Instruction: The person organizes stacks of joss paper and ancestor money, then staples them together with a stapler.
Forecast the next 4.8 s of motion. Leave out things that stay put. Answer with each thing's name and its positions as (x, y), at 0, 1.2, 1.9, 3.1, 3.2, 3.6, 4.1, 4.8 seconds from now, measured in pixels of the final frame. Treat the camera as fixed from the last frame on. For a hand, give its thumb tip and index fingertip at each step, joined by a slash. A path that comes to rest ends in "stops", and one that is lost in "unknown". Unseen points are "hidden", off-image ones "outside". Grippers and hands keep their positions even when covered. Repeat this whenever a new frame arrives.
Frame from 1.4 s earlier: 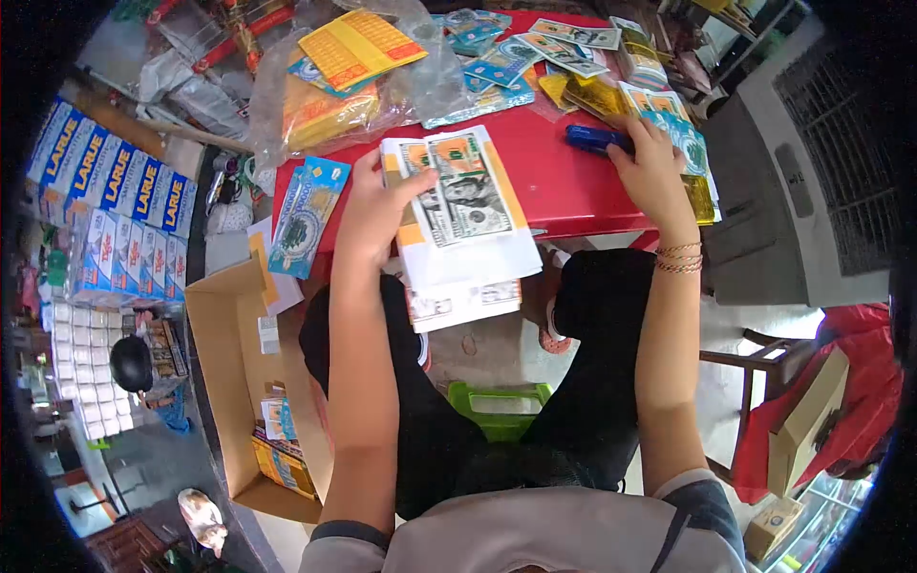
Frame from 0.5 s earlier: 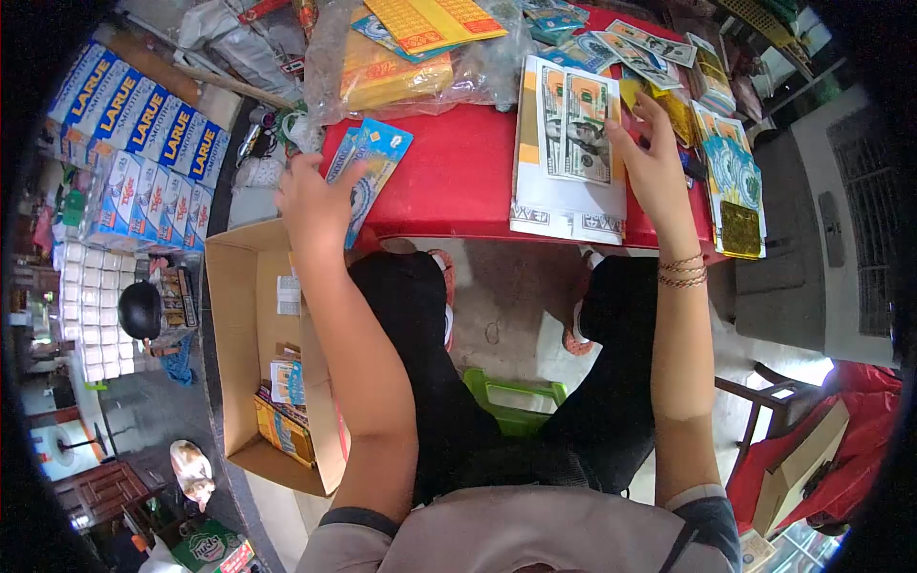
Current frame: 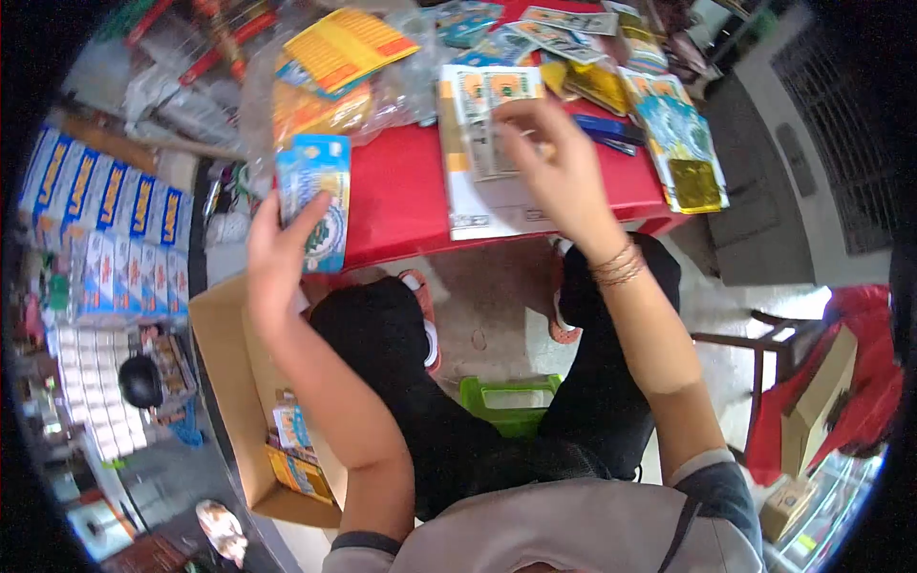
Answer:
bunch of blue ancestor banknotes: (315, 203) (426, 142) (450, 140) (445, 143) (443, 145) (441, 144) (448, 147) (505, 152)
left hand: (323, 194)/(317, 190) (425, 142)/(418, 117) (405, 139)/(412, 114) (424, 150)/(430, 131) (427, 152)/(433, 133) (422, 150)/(423, 132) (446, 154)/(432, 129) (502, 152)/(492, 120)
right hand: (499, 139)/(506, 114) (456, 174)/(462, 181) (479, 142)/(474, 128) (486, 149)/(495, 152) (485, 149)/(497, 151) (483, 149)/(490, 149) (484, 158)/(490, 143) (525, 125)/(524, 101)

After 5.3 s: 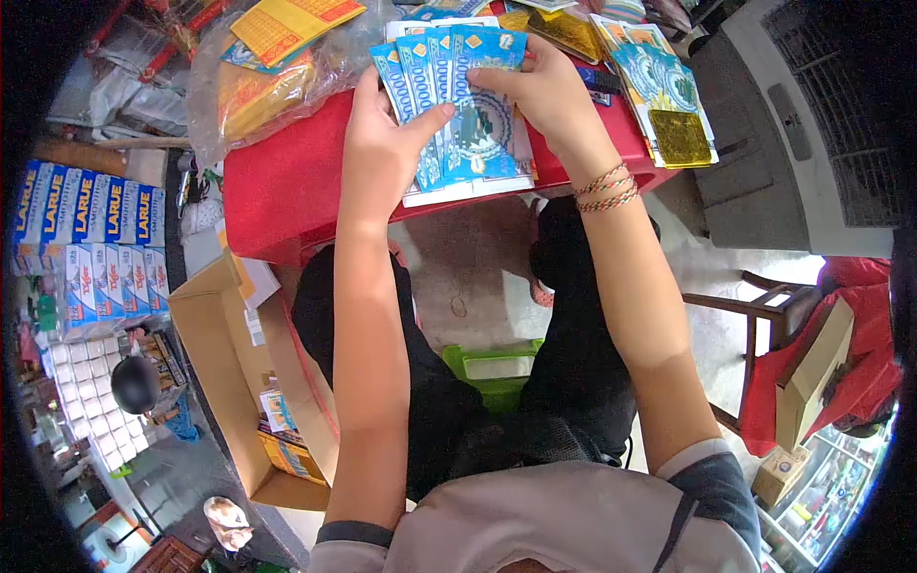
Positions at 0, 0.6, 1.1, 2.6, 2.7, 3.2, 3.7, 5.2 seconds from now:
gold foil sheet: (567, 33) (567, 33) (567, 33) (561, 28) (562, 26) (486, 122) (545, 294) hidden
gold foil sheet: hidden hidden hidden hidden hidden (429, 132) (495, 289) (450, 206)
left hand: (454, 108)/(421, 67) (401, 119)/(387, 78) (413, 132)/(401, 88) (383, 107)/(384, 84) (375, 105)/(377, 85) (501, 194)/(474, 111) (495, 310)/(508, 309) (394, 198)/(454, 209)
right hand: (469, 77)/(482, 54) (476, 82)/(497, 53) (471, 85)/(501, 56) (568, 40)/(584, 28) (580, 26)/(596, 20) (498, 148)/(513, 96) (544, 327)/(539, 316) (484, 208)/(480, 192)

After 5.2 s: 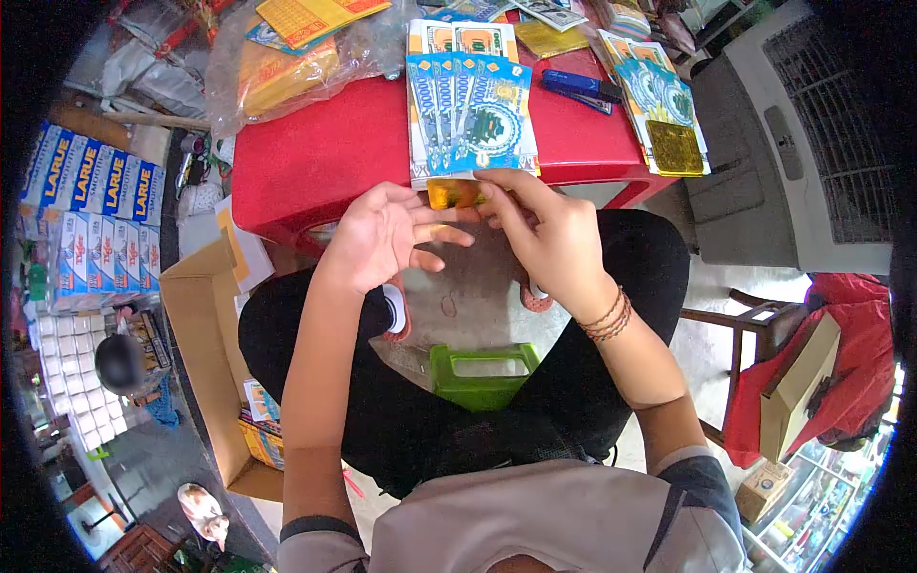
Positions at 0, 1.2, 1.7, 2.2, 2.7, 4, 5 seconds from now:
blue stapler: (580, 89) (580, 89) (580, 89) (565, 100) (635, 197) (534, 215) (483, 170)
left hand: (405, 180)/(459, 197) (415, 187)/(433, 179) (444, 167)/(466, 141) (467, 189)/(463, 149) (448, 187)/(449, 143) (436, 186)/(443, 143) (434, 187)/(432, 174)
right hand: (490, 195)/(487, 180) (496, 179)/(494, 165) (499, 177)/(497, 160) (575, 111)/(574, 82) (639, 165)/(639, 138) (556, 226)/(573, 246) (472, 193)/(513, 189)

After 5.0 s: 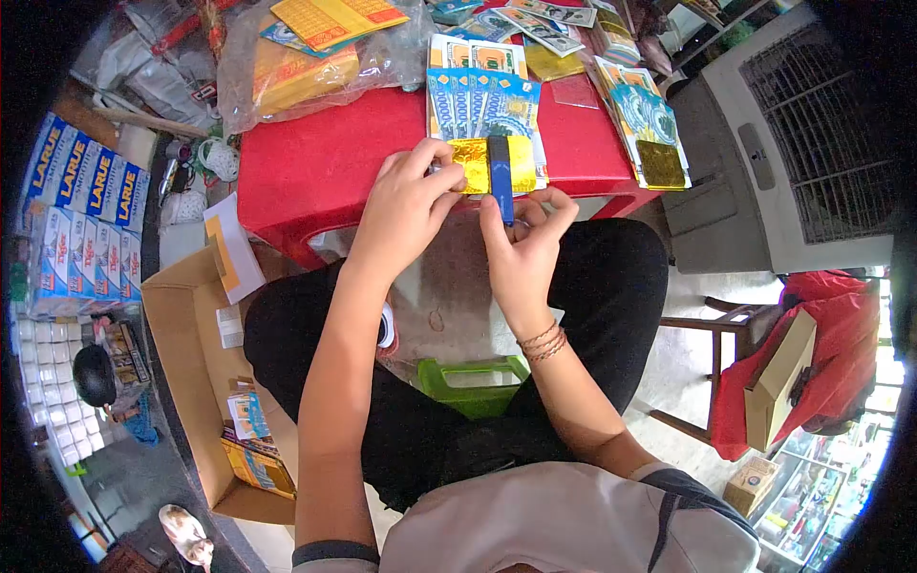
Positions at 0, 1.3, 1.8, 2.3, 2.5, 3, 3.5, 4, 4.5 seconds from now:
white joss paper stack with imitation dollar bills: (479, 59) (479, 59) (479, 59) (479, 59) (479, 59) (455, 106) (506, 102) (492, 90) (486, 98)
bunch of blue ancestor banknotes: (484, 110) (484, 110) (484, 110) (484, 110) (484, 110) hidden hidden hidden (482, 72)
gold foil sheet: hidden hidden hidden hidden hidden (417, 111) (453, 122) (457, 131) hidden
blue stapler: (500, 180) (500, 171) (503, 161) (548, 227) (603, 171) (571, 118) (575, 107) stops
left hand: (453, 195)/(453, 182) (448, 195)/(454, 179) (449, 195)/(457, 171) (476, 190)/(489, 140) (486, 194)/(497, 149) (402, 107)/(405, 91) (443, 123)/(419, 95) (461, 136)/(434, 100) (460, 174)/(481, 147)
right hand: (491, 201)/(527, 199) (541, 62)/(525, 74) (473, 167)/(512, 136) (557, 245)/(576, 187) (634, 179)/(636, 153) (566, 134)/(587, 115) (498, 156)/(524, 127) (503, 168)/(504, 133) (614, 119)/(623, 109)

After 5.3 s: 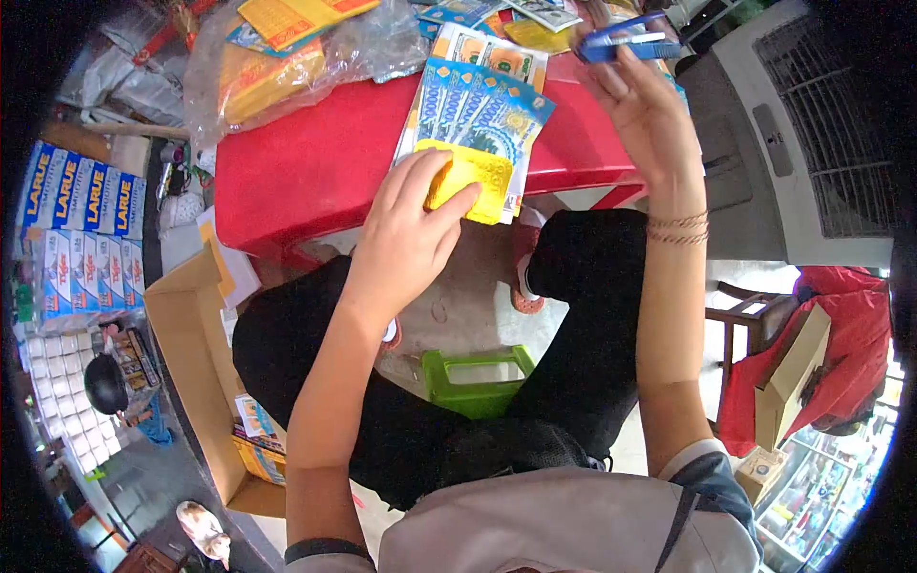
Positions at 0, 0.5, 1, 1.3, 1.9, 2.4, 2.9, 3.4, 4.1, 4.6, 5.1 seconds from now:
white joss paper stack with imitation dollar bills: (476, 115) (448, 123) (446, 132) (440, 131) (462, 136) (488, 58) stops
bunch of blue ancestor banknotes: (479, 117) (446, 106) (445, 122) (441, 124) (464, 120) (479, 107) stops
blue stapler: (628, 40) (478, 106) (461, 128) (458, 137) (526, 127) (547, 170) (582, 227) (548, 206) (503, 164) (452, 160) (487, 124)
left hand: (447, 220)/(474, 187) (433, 214)/(478, 183) (445, 220)/(468, 189) (431, 215)/(469, 187) (436, 210)/(456, 163) (434, 208)/(458, 159) (430, 210)/(460, 159) (437, 211)/(461, 159) (494, 194)/(463, 146) (410, 146)/(398, 123) (342, 130)/(360, 97)
right hand: (637, 46)/(608, 32) (462, 86)/(468, 75) (456, 89)/(474, 92) (450, 99)/(477, 98) (562, 104)/(512, 101) (508, 182)/(510, 154) (485, 231)/(546, 224) (487, 258)/(533, 203) (512, 219)/(467, 132) (517, 135)/(501, 117) (532, 151)/(531, 86)

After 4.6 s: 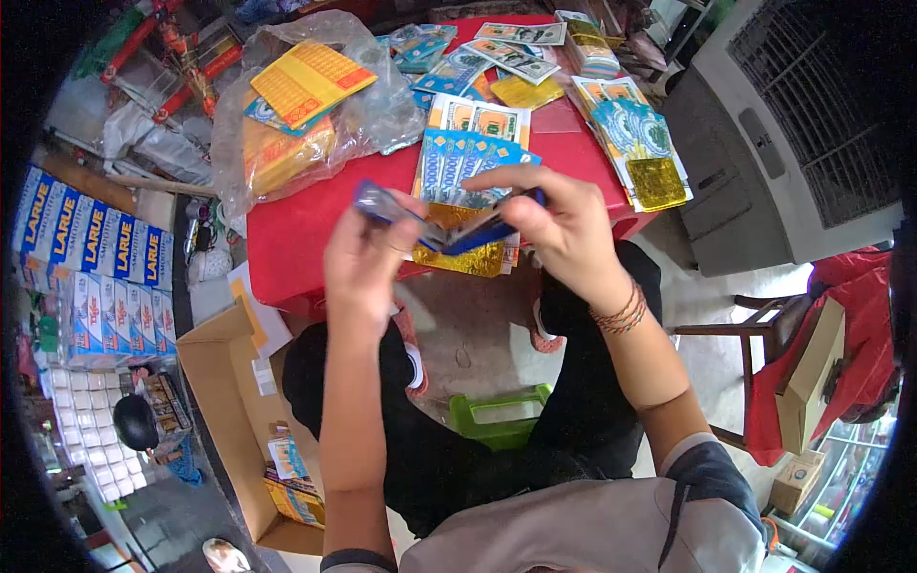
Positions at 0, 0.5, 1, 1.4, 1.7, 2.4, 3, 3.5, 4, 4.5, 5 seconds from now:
blue stapler: (447, 229) (467, 202) (466, 312) (465, 329) (463, 337) (433, 295) (431, 311) (417, 314) (299, 279) (417, 242) (473, 300)
left hand: (413, 220)/(402, 199) (356, 213)/(368, 179) (469, 310)/(456, 283) (451, 290)/(440, 278) (455, 307)/(436, 291) (420, 248)/(450, 251) (437, 267)/(436, 246) (341, 253)/(397, 249) (187, 315)/(237, 255) (382, 347)/(352, 254) (381, 236)/(431, 194)
right hand: (490, 209)/(482, 189) (504, 219)/(502, 160) (472, 332)/(499, 284) (468, 322)/(491, 290) (473, 332)/(496, 302) (473, 231)/(474, 206) (435, 288)/(452, 269) (461, 289)/(481, 280) (407, 316)/(406, 268) (462, 181)/(454, 215) (460, 253)/(445, 270)

